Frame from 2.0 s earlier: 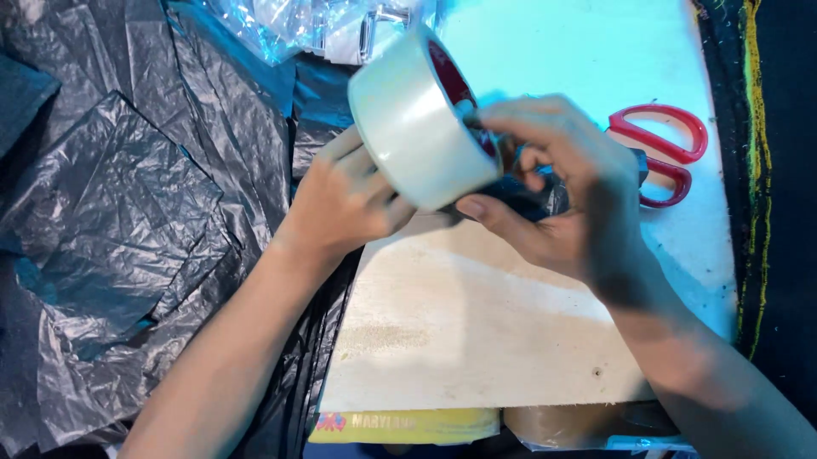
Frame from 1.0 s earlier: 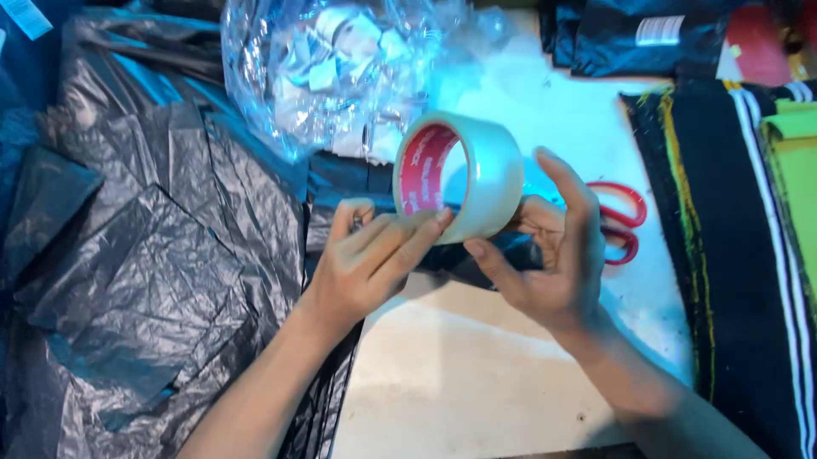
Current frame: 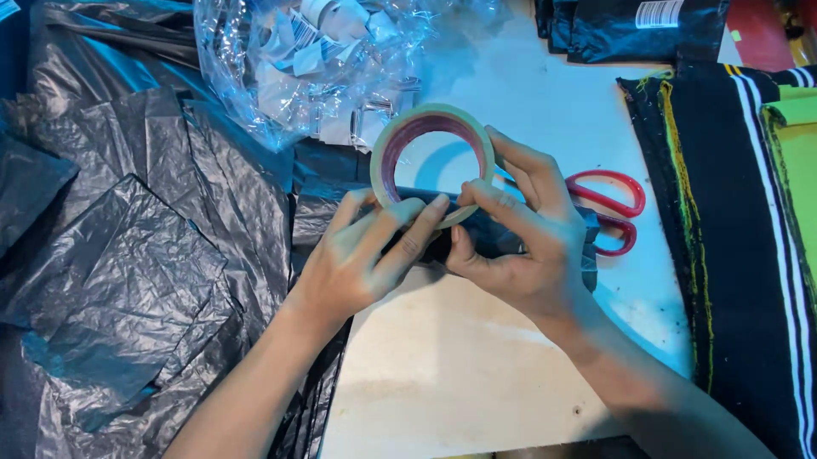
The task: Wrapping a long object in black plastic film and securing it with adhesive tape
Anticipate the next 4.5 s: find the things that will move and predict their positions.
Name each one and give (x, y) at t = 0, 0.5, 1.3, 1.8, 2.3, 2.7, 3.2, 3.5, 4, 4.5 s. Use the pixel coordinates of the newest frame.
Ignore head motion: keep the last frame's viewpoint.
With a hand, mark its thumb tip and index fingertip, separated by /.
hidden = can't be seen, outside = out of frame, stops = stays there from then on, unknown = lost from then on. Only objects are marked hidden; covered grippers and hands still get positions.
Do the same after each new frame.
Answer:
clear tape roll with red core: (433, 164) (422, 163) (422, 163) (420, 160) (422, 161) (424, 164) (429, 166) (422, 163) (397, 161) (398, 170)
left hand: (443, 248)/(442, 202) (436, 246)/(437, 195) (414, 220)/(440, 194) (415, 221)/(440, 193) (407, 209)/(438, 192) (405, 216)/(437, 196) (408, 212)/(442, 198) (437, 260)/(435, 196) (412, 220)/(428, 205) (430, 214)/(422, 237)
right hand: (460, 220)/(460, 186) (448, 217)/(445, 175) (449, 210)/(449, 182) (447, 213)/(449, 169) (451, 212)/(446, 173) (446, 219)/(447, 183) (474, 187)/(457, 179) (439, 221)/(442, 181) (438, 232)/(458, 208) (449, 224)/(459, 221)

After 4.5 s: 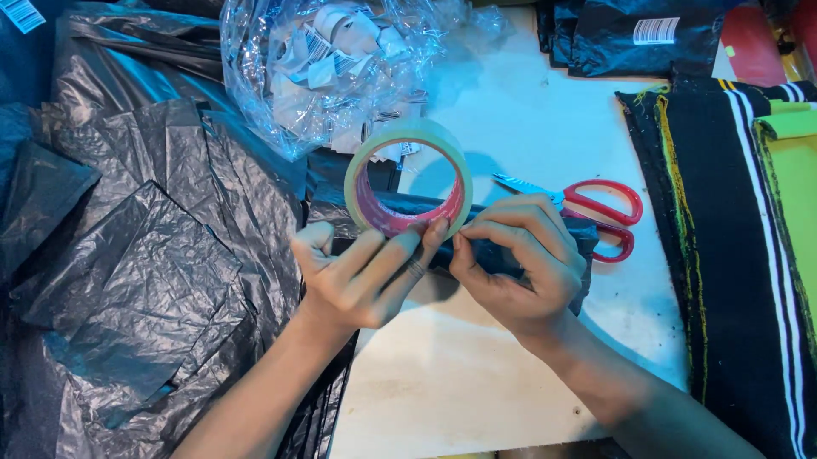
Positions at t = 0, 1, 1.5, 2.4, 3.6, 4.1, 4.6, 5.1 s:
clear tape roll with red core: (408, 181) (409, 171) (416, 180) (409, 174) (415, 178) (420, 181) (429, 189) (417, 181)
left hand: (438, 223)/(431, 244) (428, 214)/(442, 211) (441, 227)/(451, 216) (424, 213)/(446, 209) (428, 218)/(446, 212) (430, 224)/(449, 222) (433, 229)/(459, 222) (429, 221)/(448, 214)
right hand: (456, 232)/(466, 229) (456, 213)/(466, 195) (465, 214)/(473, 212) (463, 215)/(468, 198) (457, 230)/(467, 198) (464, 221)/(470, 210) (479, 223)/(485, 212) (459, 228)/(473, 205)

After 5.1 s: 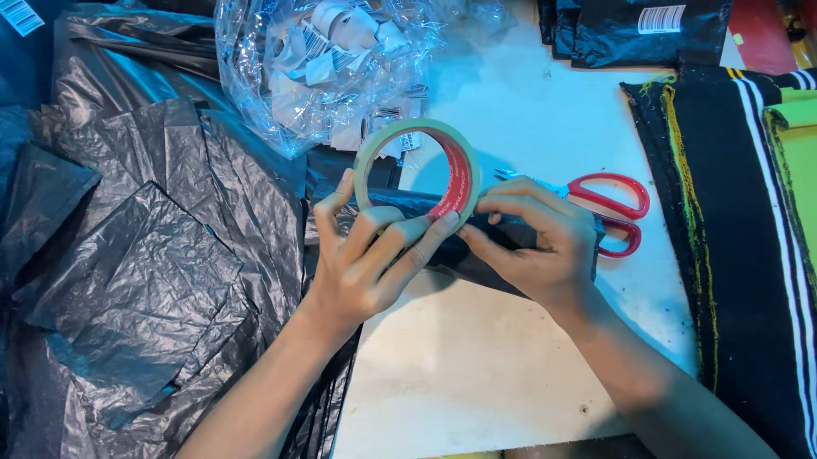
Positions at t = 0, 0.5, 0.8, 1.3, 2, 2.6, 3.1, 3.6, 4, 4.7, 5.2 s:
clear tape roll with red core: (416, 179) (417, 178) (425, 182) (424, 177) (426, 178) (427, 199) (419, 203) (418, 203) (437, 208) (436, 209) (426, 208)
left hand: (430, 219)/(448, 212) (429, 221)/(448, 217) (434, 225)/(456, 219) (457, 262)/(452, 217) (452, 256)/(455, 215) (435, 234)/(429, 195) (448, 240)/(438, 198) (420, 214)/(424, 205) (428, 220)/(433, 211) (435, 251)/(421, 207) (440, 246)/(416, 207)
right hand: (460, 226)/(474, 202) (470, 216)/(475, 212) (474, 215)/(478, 213) (503, 208)/(496, 181) (480, 214)/(492, 212) (485, 214)/(476, 213) (466, 235)/(470, 222) (482, 228)/(481, 212) (506, 235)/(492, 198) (512, 211)/(498, 208) (522, 219)/(518, 216)

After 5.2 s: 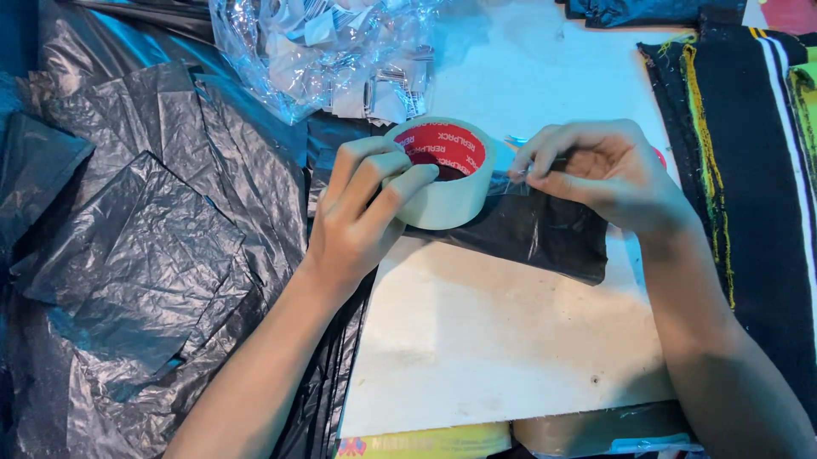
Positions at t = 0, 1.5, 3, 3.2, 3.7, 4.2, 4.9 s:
clear tape roll with red core: (437, 171) (449, 109) (484, 91) (482, 91) (485, 110) (481, 90) (472, 83)
red-handled scissors: (656, 161) (656, 161) (656, 161) (656, 161) (656, 161) (656, 161) (597, 176)
left hand: (452, 210)/(426, 169) (470, 10)/outside (501, 110)/outside (506, 97)/(476, 72) (507, 142)/(558, 110) (507, 87)/(545, 34) (495, 79)/(528, 8)
right hand: (537, 182)/(533, 179) (470, 78)/(478, 67) (514, 67)/(518, 73) (516, 54)/(520, 51) (515, 70)/(512, 9) outside (625, 215)/(624, 178)

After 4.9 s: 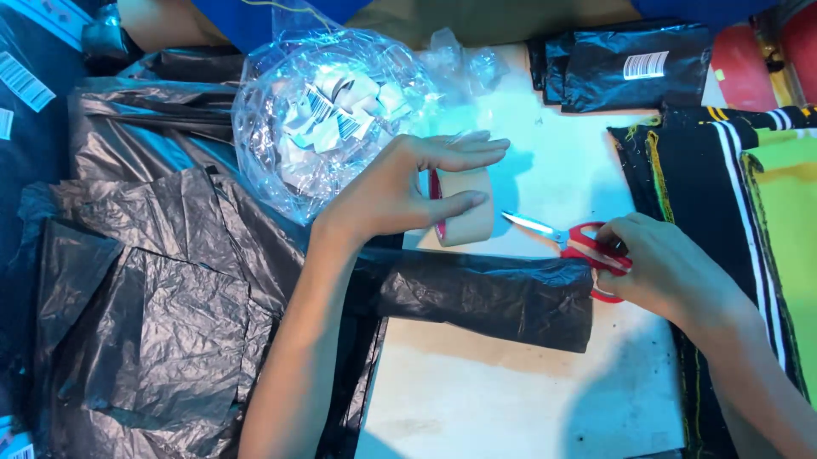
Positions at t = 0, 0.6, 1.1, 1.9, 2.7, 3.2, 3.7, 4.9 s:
clear tape roll with red core: (462, 207) (468, 190) (474, 194) (472, 200) (471, 182) (479, 151) (508, 114) (508, 114)
red-handled scissors: (576, 245) (589, 180) (558, 181) (549, 181) (564, 155) (542, 163) stops
strip of clear tape: hidden hidden hidden hidden (481, 133) (465, 105) (476, 191) (577, 102)
left hand: (481, 203)/(506, 151) (483, 217)/(505, 145) (497, 215)/(525, 167) (494, 228)/(528, 173) (487, 190)/(509, 143) (502, 164)/(504, 117) (494, 215)/(520, 187) (491, 278)/(529, 251)
right hand: (601, 281)/(600, 246) (578, 233)/(596, 159) (573, 216)/(571, 163) (599, 192)/(578, 162) (586, 159)/(586, 137) (503, 181)/(501, 142) (554, 75)/(500, 143) (591, 119)/(593, 68)

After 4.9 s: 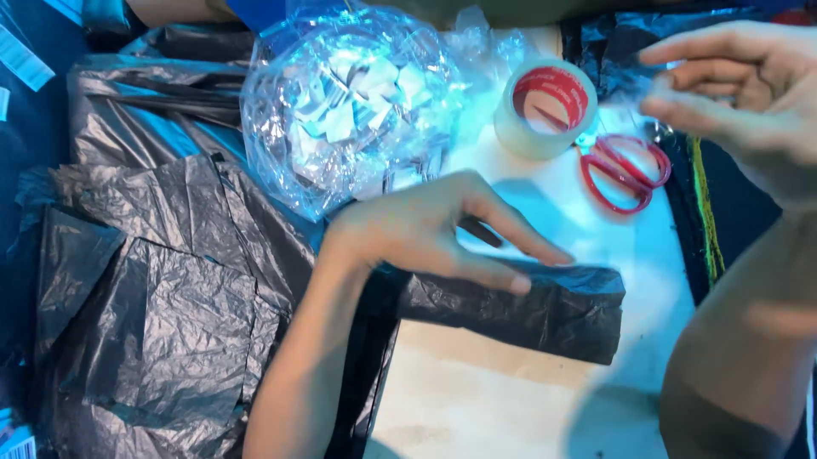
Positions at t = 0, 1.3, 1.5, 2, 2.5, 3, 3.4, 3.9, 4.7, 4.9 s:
long object wrapped in black plastic: (485, 300) (526, 236) (483, 221) (450, 156) (456, 151) (460, 148) (476, 149) (468, 153) (543, 170) (534, 168)
strip of clear tape: (625, 92) (638, 76) (638, 70) (549, 109) (539, 123) hidden hidden hidden hidden hidden
left hand: (524, 291)/(567, 261) (497, 269)/(509, 251) (458, 248)/(477, 237) (440, 156)/(452, 129) (455, 153)/(457, 122) (469, 149)/(472, 120) (471, 143)/(467, 112) (473, 128)/(456, 128) (488, 93)/(527, 143) (466, 115)/(452, 140)
right hand: (641, 113)/(647, 53) (665, 87)/(665, 40) (663, 63)/(671, 46) (565, 113)/(566, 112) (529, 155)/(547, 122) (513, 134)/(524, 169) (526, 109)/(506, 95) (530, 115)/(543, 113) (494, 192)/(491, 123) (513, 177)/(503, 152)

